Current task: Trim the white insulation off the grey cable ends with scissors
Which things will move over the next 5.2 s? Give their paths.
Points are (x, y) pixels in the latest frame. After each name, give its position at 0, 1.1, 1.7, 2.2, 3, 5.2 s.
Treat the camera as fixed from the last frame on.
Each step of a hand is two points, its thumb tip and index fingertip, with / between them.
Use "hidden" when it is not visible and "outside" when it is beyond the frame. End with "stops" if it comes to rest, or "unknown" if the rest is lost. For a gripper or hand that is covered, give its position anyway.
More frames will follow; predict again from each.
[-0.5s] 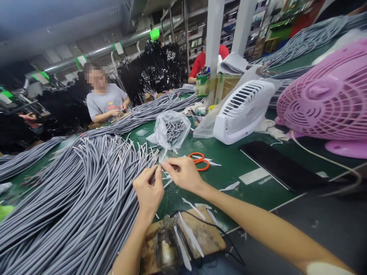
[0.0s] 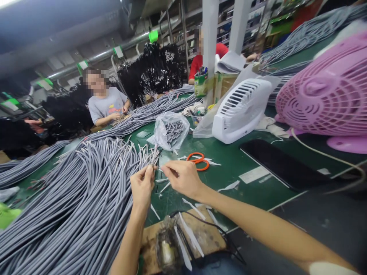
grey cable with white-wrapped end: (156, 168) (159, 167) (155, 167) (159, 167) (167, 167) (163, 188)
left hand: (155, 164)/(158, 170) (160, 168)/(163, 170) (156, 164)/(157, 170) (159, 170)/(162, 168) (162, 170)/(168, 179) unknown
right hand: (161, 169)/(163, 178) (164, 163)/(165, 171) (163, 167)/(165, 178) (163, 166)/(167, 178) (166, 154)/(170, 164) unknown

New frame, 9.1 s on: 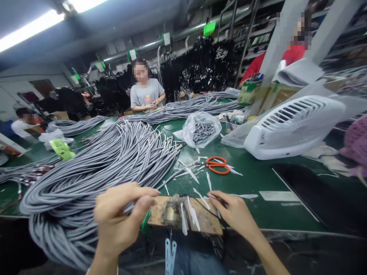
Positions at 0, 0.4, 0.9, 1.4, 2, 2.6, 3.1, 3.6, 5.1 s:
grey cable with white-wrapped end: (175, 174) (175, 174) (175, 174) (175, 174) (175, 174) (175, 174) (175, 174) (175, 174) (185, 156)
left hand: (156, 195)/(161, 198) (169, 200)/(174, 201) (170, 200)/(175, 201) (170, 201)/(174, 201) (168, 202)/(173, 201) (169, 204)/(174, 201) (168, 202)/(171, 198) (169, 200)/(172, 198) (186, 156)/(188, 153)
right hand: (212, 196)/(206, 196) (211, 195)/(205, 195) (212, 196)/(205, 195) (211, 195)/(205, 195) (212, 195)/(205, 195) (213, 194)/(205, 194) (214, 189)/(207, 182) (214, 190)/(207, 190) (187, 156)/(186, 159)

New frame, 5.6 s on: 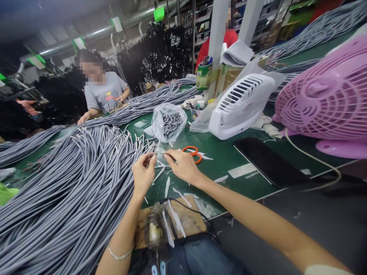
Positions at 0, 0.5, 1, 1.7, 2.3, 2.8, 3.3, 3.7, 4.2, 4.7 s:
grey cable with white-wrapped end: (157, 154) (161, 157) (164, 156) (161, 158) (167, 160) (169, 159) (171, 159) (170, 156) (171, 160) (165, 160)
left hand: (155, 156)/(156, 155) (160, 159)/(160, 156) (162, 162)/(163, 166) (161, 160)/(157, 166) (163, 164)/(167, 165) (164, 164)/(169, 167) (163, 169)/(169, 169) (162, 166)/(170, 162) (165, 171)/(170, 165) (162, 163)/(165, 160)
right hand: (164, 155)/(162, 157) (163, 157)/(167, 165) (171, 147)/(172, 156) (166, 158)/(170, 168) (169, 158)/(176, 166) (168, 154)/(173, 159) (170, 154)/(173, 158) (169, 152)/(172, 157) (173, 156)/(174, 161) (183, 147)/(183, 152)

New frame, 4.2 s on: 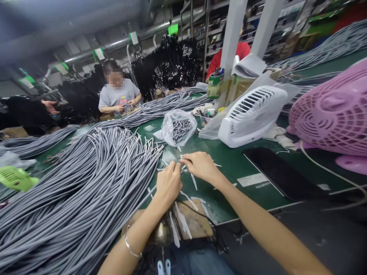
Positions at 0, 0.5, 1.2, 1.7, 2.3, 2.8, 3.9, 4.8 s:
grey cable with white-wrapped end: (180, 163) (174, 162) (173, 162) (174, 160) (174, 159) (172, 158) (170, 158) (161, 156)
left hand: (174, 173)/(179, 168) (171, 165)/(174, 162) (184, 168)/(178, 166) (183, 174)/(180, 159) (180, 163)/(173, 155) (175, 161)/(172, 162) (172, 163)/(172, 159) (166, 158)/(163, 154)
right hand: (182, 159)/(182, 164) (193, 151)/(192, 156) (173, 161)/(174, 163) (176, 155)/(176, 155) (174, 159)/(177, 166) (171, 160)/(172, 164) (177, 156)/(177, 161) (178, 155)/(179, 163)

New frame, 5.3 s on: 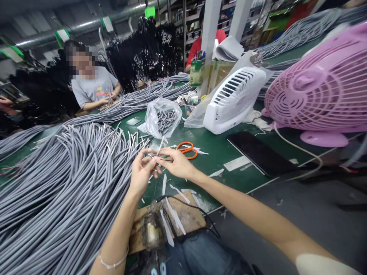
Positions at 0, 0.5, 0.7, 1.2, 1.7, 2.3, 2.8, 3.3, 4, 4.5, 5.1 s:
grey cable with white-wrapped end: (156, 155) (149, 152) (150, 154) (156, 157) (157, 159) (155, 155) stops
left hand: (161, 157)/(155, 153) (148, 154)/(150, 161) (148, 155)/(153, 159) (152, 158)/(157, 162) (159, 159)/(152, 170) (157, 156)/(155, 163) (155, 157)/(156, 161) (152, 156)/(155, 160) (154, 158)/(156, 161) (156, 157)/(157, 159) (154, 157)/(154, 155)
right hand: (155, 159)/(153, 160) (163, 146)/(169, 143) (163, 148)/(165, 156) (160, 152)/(163, 160) (158, 156)/(162, 165) (159, 152)/(162, 162) (158, 152)/(162, 161) (164, 145)/(173, 159) (160, 146)/(168, 162) (158, 153)/(166, 163) (156, 154)/(165, 164)

